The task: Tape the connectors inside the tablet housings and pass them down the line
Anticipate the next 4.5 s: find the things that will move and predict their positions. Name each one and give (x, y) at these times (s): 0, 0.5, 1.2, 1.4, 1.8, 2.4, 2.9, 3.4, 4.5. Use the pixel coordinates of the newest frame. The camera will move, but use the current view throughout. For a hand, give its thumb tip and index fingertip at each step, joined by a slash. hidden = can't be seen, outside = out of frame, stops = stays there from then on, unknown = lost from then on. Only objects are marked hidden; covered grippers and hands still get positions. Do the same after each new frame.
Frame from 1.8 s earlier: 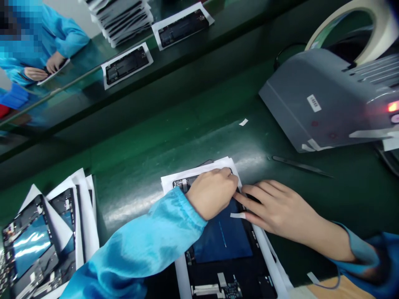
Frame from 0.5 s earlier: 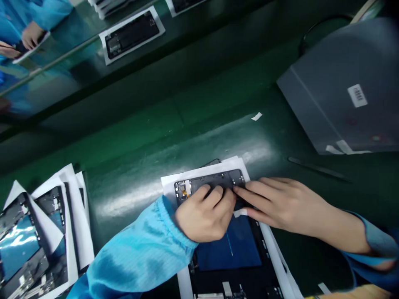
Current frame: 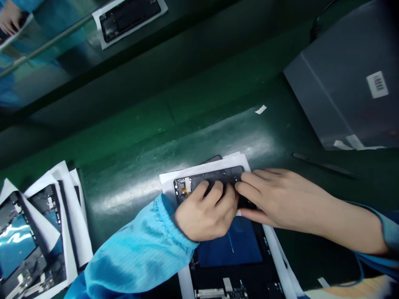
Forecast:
strip of white tape: (239, 213) (244, 218) (242, 212) (242, 212) (242, 211) (243, 210) (238, 209) (243, 209) (239, 189)
left hand: (233, 207)/(238, 193) (231, 208)/(238, 192) (231, 206)/(237, 194) (231, 205)/(238, 197) (232, 206)/(239, 198) (236, 195)/(236, 192) (234, 196)/(237, 190) (233, 204)/(238, 192) (232, 202)/(236, 187)
right hand: (240, 204)/(246, 195) (247, 210)/(246, 194) (248, 206)/(243, 193) (249, 206)/(243, 193) (249, 206)/(242, 191) (248, 207)/(243, 190) (248, 206)/(241, 188) (248, 205)/(240, 188) (245, 192)/(240, 186)

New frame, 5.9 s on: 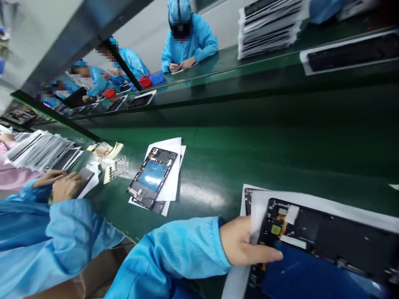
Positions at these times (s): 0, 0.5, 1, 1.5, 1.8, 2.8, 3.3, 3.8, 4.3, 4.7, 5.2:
black tablet housing with blue panel: (337, 278) (157, 168) stops
white liner sheet: (324, 270) (159, 169) stops
strip of white tape: hidden hidden hidden hidden hidden hidden hidden outside (266, 236) (272, 236) (264, 217)

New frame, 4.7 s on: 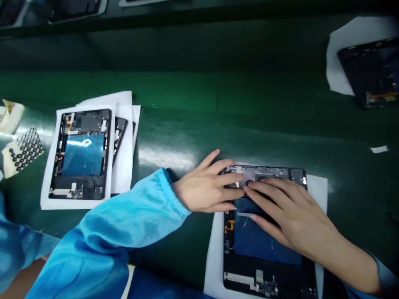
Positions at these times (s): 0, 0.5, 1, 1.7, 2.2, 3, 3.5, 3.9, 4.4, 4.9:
strip of white tape: (246, 215) (239, 196) hidden hidden hidden hidden hidden hidden hidden hidden
strip of white tape: hidden hidden hidden hidden outside (294, 208) (332, 236) (288, 225) (288, 209) (287, 211)
left hand: (234, 206)/(241, 193) (235, 207)/(243, 194) (236, 207)/(240, 195) (233, 204)/(239, 194) (225, 194)/(240, 187) (299, 201)/(281, 194) (306, 203)/(288, 202) (292, 194)/(276, 189) (292, 192)/(282, 193) (297, 197)/(285, 196)
right hand: (253, 210)/(246, 190) (265, 208)/(247, 200) (266, 203)/(245, 197) (266, 199)/(243, 192) outside (315, 216)/(312, 202) (337, 228)/(347, 220) (298, 219)/(296, 196) (298, 208)/(294, 189) (279, 206)/(297, 194)

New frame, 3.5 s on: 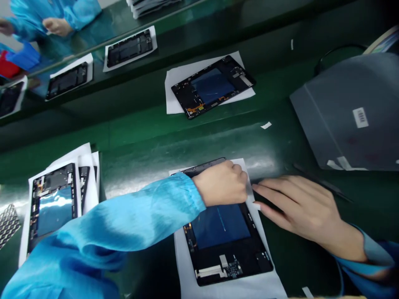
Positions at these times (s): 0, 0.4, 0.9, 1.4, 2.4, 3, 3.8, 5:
strip of white tape: (256, 206) (229, 210) (226, 196) (225, 198) (224, 202) (226, 200) (226, 199) (226, 179)
left hand: (236, 186)/(226, 191) (223, 183)/(217, 183) (221, 182)/(220, 184) (222, 185)/(221, 187) (221, 190)/(223, 182) stops
right hand: (260, 198)/(258, 189) (235, 201)/(230, 183) (232, 192)/(226, 179) (223, 196)/(228, 181) (231, 194)/(227, 181) (234, 194)/(226, 183) (233, 194)/(225, 181) (235, 183)/(226, 178)

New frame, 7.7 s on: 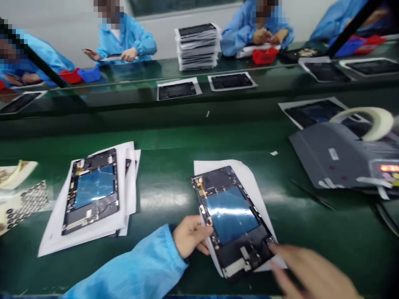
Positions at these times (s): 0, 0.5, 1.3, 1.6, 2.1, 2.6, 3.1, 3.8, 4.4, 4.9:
strip of white tape: hidden (373, 179) (202, 183) stops
strip of white tape: hidden hidden hidden hidden hidden (379, 183) (220, 227) (217, 218) (208, 202) hidden
left hand: (216, 228)/(215, 235) (191, 194)/(188, 184) (206, 198)/(203, 189) (208, 200)/(205, 191) (206, 204)/(207, 191) (198, 197)/(204, 188) (202, 206)/(202, 196) (210, 223)/(209, 200) (209, 212)/(212, 201) (210, 209)/(209, 201)
right hand: (272, 262)/(263, 254) (387, 203)/(382, 186) (210, 186)/(204, 182) (213, 190)/(206, 184) (218, 195)/(209, 191) (386, 204)/outside (232, 225)/(222, 211) (218, 213)/(210, 197) (221, 205)/(211, 204) (222, 204)/(212, 204)

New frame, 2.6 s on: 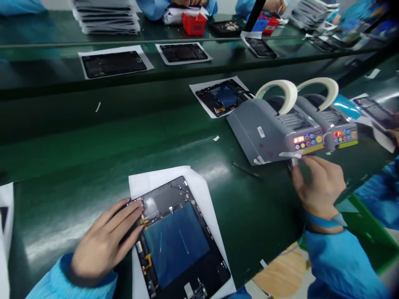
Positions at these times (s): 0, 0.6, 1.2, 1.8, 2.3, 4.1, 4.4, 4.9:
strip of white tape: (289, 155) (170, 254) (163, 248) (151, 229) hidden hidden hidden hidden
strip of white tape: hidden hidden hidden hidden hidden (216, 214) (189, 218) (188, 221)
left hand: (137, 226)/(143, 211) (141, 243)/(141, 226) (155, 259)/(152, 225) (155, 240)/(157, 224) (152, 240)/(152, 227) (172, 212)/(170, 210) (186, 200)/(179, 203) (175, 193)/(177, 197)
right hand: (294, 172)/(302, 154) (184, 243)/(170, 231) (165, 238)/(154, 220) (167, 228)/(154, 231) (168, 226)/(156, 230) (229, 216)/(221, 208) (193, 212)/(189, 198) (193, 215)/(186, 202)

